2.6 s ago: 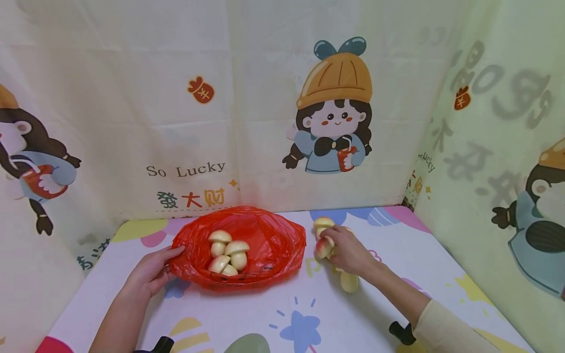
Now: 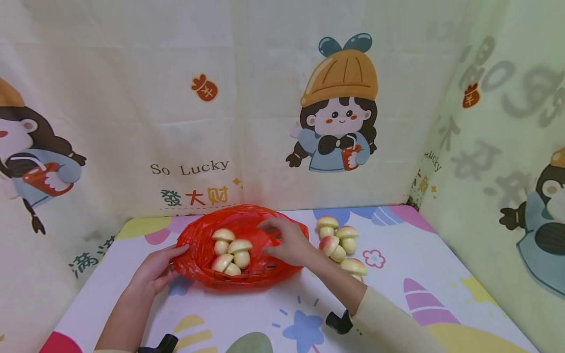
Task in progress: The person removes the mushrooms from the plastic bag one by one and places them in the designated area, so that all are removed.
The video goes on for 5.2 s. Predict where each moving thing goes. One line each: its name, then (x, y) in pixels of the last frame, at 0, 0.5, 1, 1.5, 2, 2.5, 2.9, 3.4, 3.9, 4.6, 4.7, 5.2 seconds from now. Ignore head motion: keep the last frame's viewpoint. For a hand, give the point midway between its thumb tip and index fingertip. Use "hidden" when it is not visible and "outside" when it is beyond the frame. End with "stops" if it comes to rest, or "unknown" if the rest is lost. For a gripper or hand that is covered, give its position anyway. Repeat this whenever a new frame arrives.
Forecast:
right hand: (258, 240) (246, 246) (239, 248) (233, 251) (234, 255) (233, 255) (233, 258) (233, 258) (235, 257) (238, 256) (238, 256) (243, 252)

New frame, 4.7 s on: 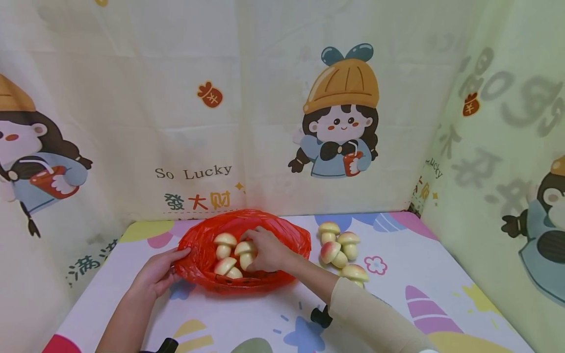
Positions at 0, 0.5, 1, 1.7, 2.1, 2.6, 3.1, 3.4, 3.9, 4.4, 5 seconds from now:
cream toy mushroom: (245, 254) (250, 252) (256, 252) (272, 256) (283, 262) (298, 262) (314, 267) (317, 271) (322, 278) (328, 280) (330, 281)
right hand: (240, 260) (245, 256) (250, 255) (268, 257) (279, 263) (295, 264) (311, 270) (317, 273) (324, 281) (327, 281) (330, 281)

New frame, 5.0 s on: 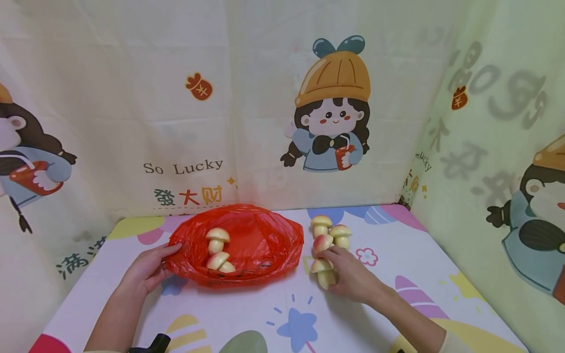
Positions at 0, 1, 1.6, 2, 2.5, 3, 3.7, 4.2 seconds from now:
right hand: (322, 274) (323, 274) (320, 274) (315, 270) (294, 256) (271, 244) (243, 242) (226, 254)

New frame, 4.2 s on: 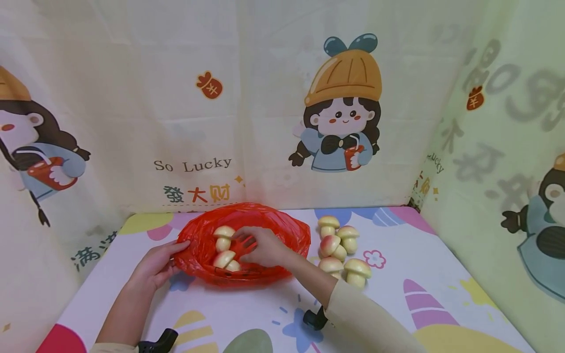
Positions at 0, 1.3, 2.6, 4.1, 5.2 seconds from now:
cream toy mushroom: (227, 262) (226, 262) (235, 258) (279, 245) (323, 232)
right hand: (233, 252) (224, 266) (233, 260) (279, 246) (324, 235)

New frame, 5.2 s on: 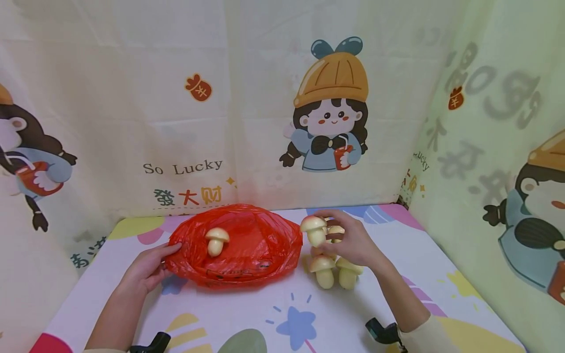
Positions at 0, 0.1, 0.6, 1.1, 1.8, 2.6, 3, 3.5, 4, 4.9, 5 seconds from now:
cream toy mushroom: (314, 230) (318, 231) (335, 229) (345, 232) (359, 239) (363, 250) (362, 251) stops
right hand: (315, 233) (319, 233) (337, 233) (349, 234) (363, 242) (367, 252) (366, 253) (363, 253) (364, 253) (367, 242) (367, 240)

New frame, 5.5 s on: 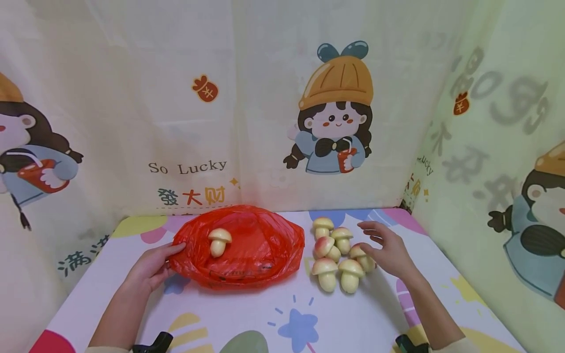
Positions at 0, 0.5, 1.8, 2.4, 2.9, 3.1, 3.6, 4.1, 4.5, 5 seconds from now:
right hand: (360, 237) (336, 230) (274, 230) (260, 231) (247, 228) (244, 226) (232, 229) (224, 235) (218, 237) (214, 240)

